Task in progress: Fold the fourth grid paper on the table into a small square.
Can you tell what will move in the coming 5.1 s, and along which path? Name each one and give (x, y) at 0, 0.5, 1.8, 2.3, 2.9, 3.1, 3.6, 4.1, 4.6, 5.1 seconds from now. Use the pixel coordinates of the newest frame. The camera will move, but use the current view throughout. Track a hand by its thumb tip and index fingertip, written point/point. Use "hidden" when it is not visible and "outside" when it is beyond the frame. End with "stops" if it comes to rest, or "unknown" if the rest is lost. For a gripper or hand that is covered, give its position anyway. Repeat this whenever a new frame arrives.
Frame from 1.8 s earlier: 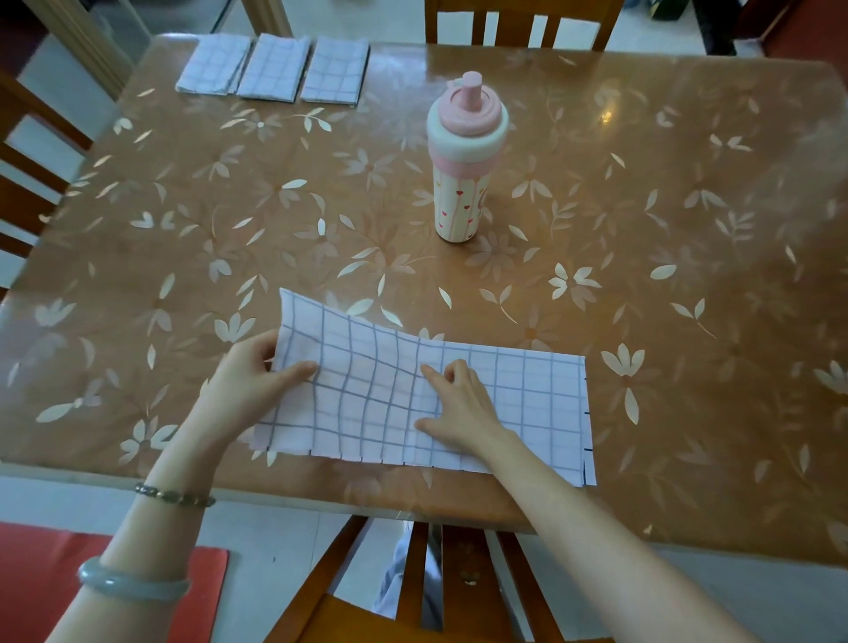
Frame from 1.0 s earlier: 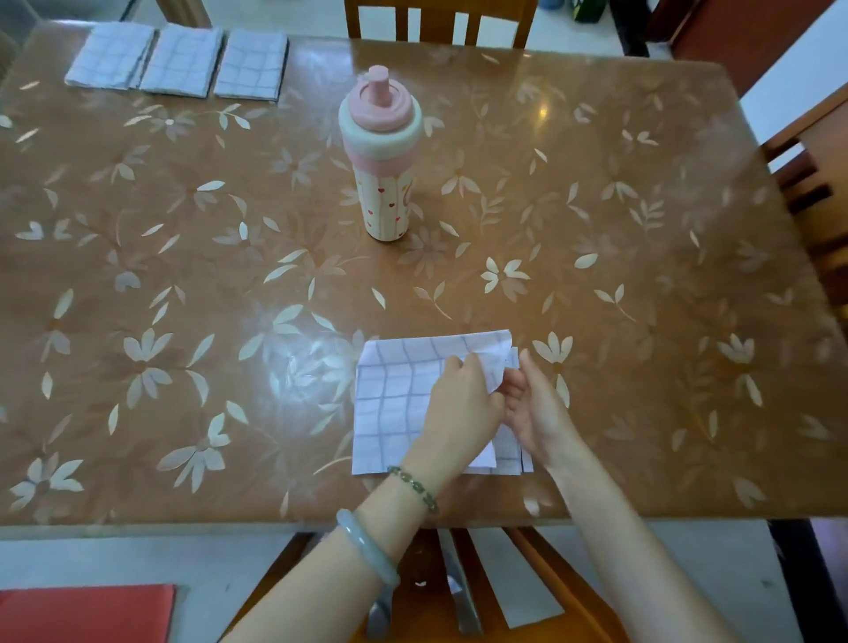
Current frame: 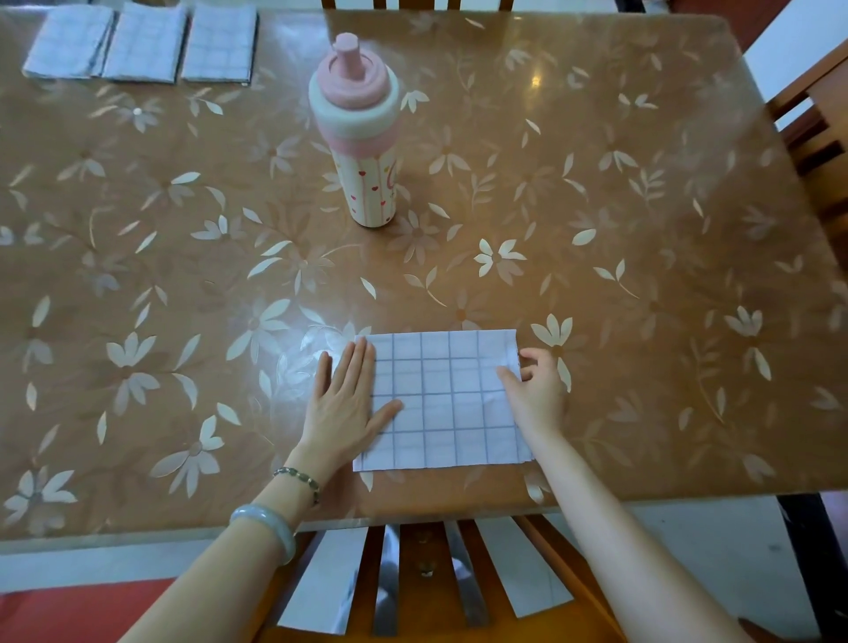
left hand: (396, 397)/(363, 353) (403, 395)/(371, 347) (404, 396)/(372, 348) (410, 421)/(382, 361) (373, 427)/(343, 376) (361, 402)/(323, 365) (383, 382)/(360, 365) (373, 392)/(368, 396) (375, 435)/(363, 387) (417, 430)/(411, 357)
right hand: (504, 367)/(519, 354) (513, 368)/(530, 351) (435, 381)/(447, 345) (484, 377)/(505, 340) (483, 380)/(503, 342) (483, 381)/(503, 343) (481, 379)/(503, 347) (450, 397)/(442, 376) (444, 446)/(439, 343) (449, 445)/(440, 336)

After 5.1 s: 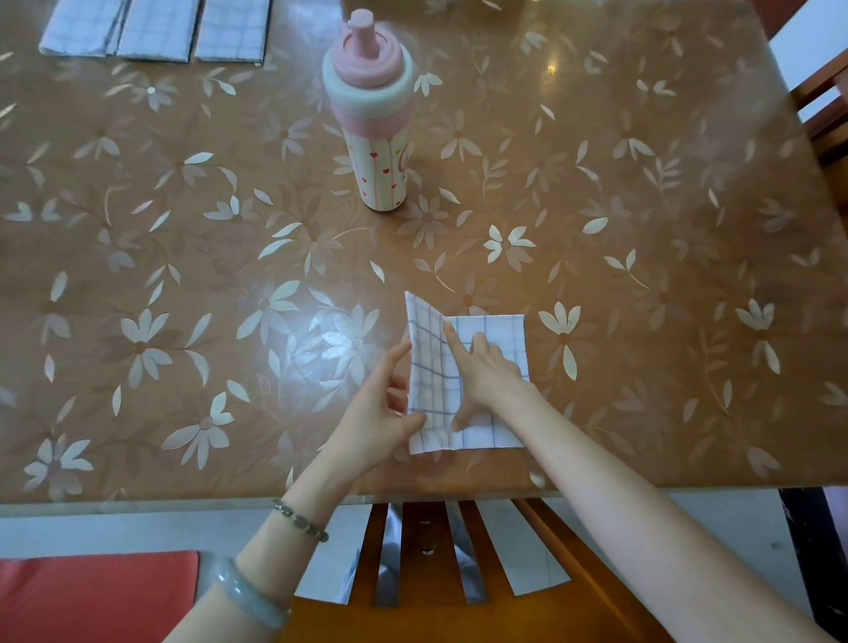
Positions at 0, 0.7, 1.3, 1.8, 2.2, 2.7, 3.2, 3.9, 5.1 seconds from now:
white grid-patterned paper: (461, 379) (489, 373) (489, 381) (490, 381) (490, 380) (488, 380) (489, 381) (491, 381) (434, 349)
left hand: (422, 410)/(418, 338) (524, 406)/(508, 351) (472, 385)/(456, 328) (475, 386)/(452, 331) (488, 376)/(465, 324) (493, 424)/(468, 363) (498, 376)/(476, 320) (479, 383)/(439, 337) (378, 326)/(376, 321)
right hand: (453, 427)/(447, 320) (513, 340)/(520, 366) (513, 361)/(519, 351) (484, 354)/(487, 329) (503, 357)/(520, 324) (503, 357)/(520, 322) (503, 359)/(518, 325) (511, 358)/(526, 317) (473, 385)/(466, 366)

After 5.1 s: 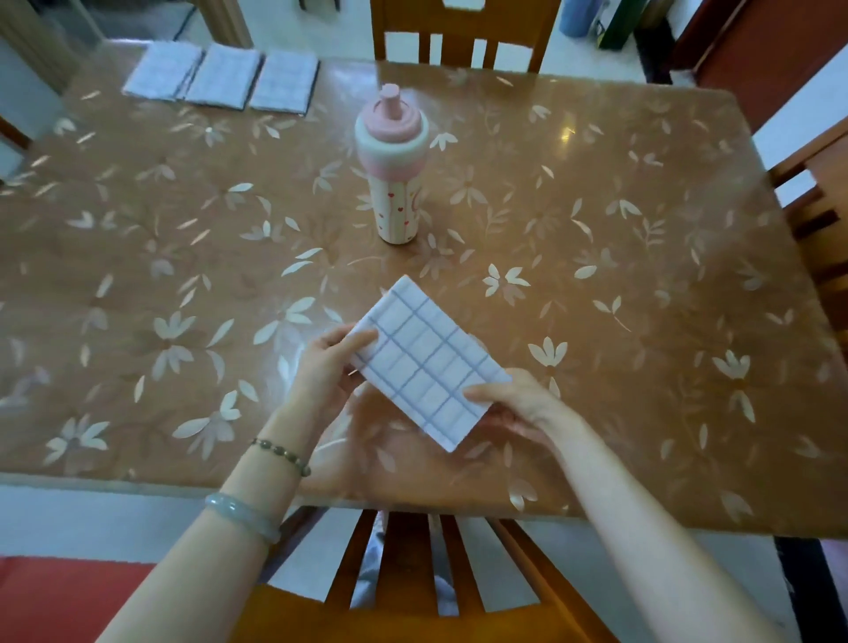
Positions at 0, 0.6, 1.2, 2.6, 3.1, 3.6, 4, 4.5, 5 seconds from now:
white grid-patterned paper: (427, 363) (132, 454) outside outside outside outside outside outside outside
left hand: (379, 338)/(378, 334) (37, 499)/(57, 498) outside outside outside outside outside outside outside
right hand: (459, 399)/(455, 383) (188, 415)/(191, 409) outside outside outside outside outside outside outside

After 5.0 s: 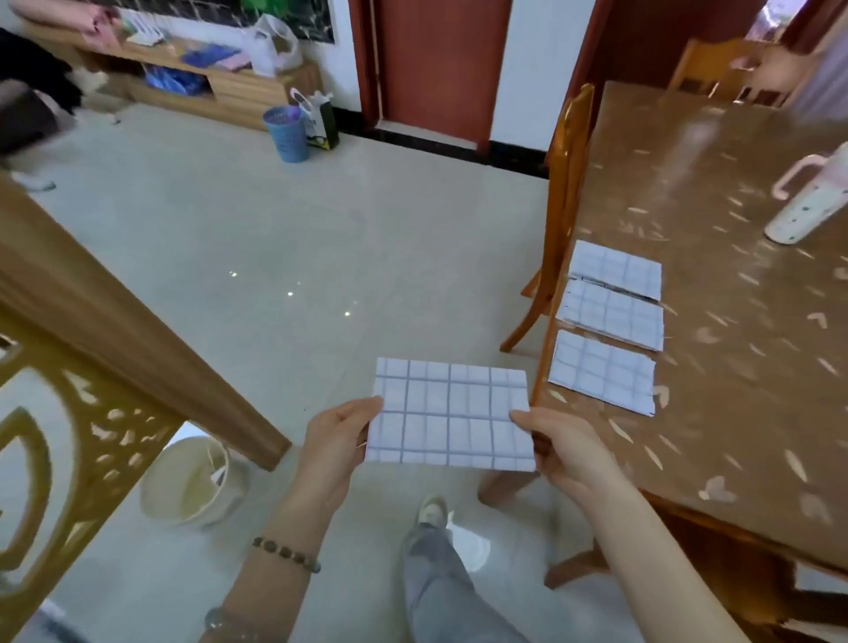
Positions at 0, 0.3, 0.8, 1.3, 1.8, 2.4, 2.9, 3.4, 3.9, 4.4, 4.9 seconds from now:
white grid-patterned paper: (450, 414) (465, 312) (504, 255) (556, 273) (608, 352) (587, 421) (587, 422) (586, 425) (586, 425) (593, 415) (583, 447)
left hand: (381, 404)/(389, 408) (407, 297)/(414, 305) (459, 230)/(463, 238) (521, 232)/(525, 241) (569, 310)/(570, 321) (548, 407)/(537, 409) (549, 404)/(535, 406) (568, 302)/(565, 302) (580, 300)/(603, 302) (569, 309)/(600, 325) (556, 341)/(580, 358)
right hand: (506, 417)/(505, 423) (515, 328)/(517, 329) (547, 276)/(545, 277) (591, 306)/(593, 311) (660, 389)/(661, 392) (642, 435)/(641, 436) (642, 439)/(647, 445) (662, 401)/(675, 403) (635, 352)/(650, 347) (568, 335)/(601, 358) (530, 364)/(561, 388)

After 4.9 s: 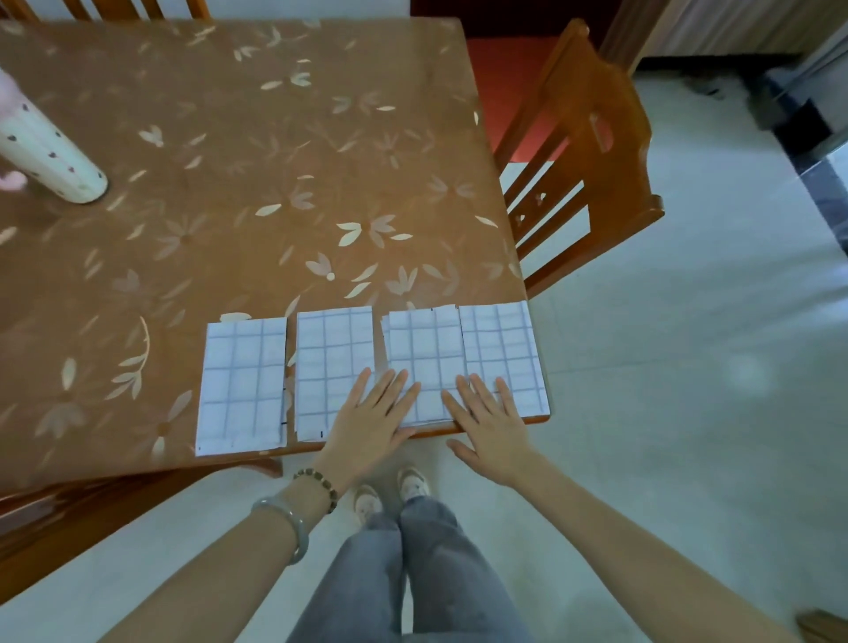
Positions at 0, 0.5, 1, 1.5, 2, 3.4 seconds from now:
left hand: (410, 428)/(406, 391) (415, 431)/(410, 388) (429, 446)/(425, 404) (361, 439)/(346, 394) (354, 432)/(347, 385) (327, 434)/(302, 395)
right hand: (455, 447)/(455, 400) (473, 415)/(478, 382) (493, 413)/(496, 392) (384, 450)/(376, 406) (377, 440)/(375, 410) (452, 404)/(466, 389)

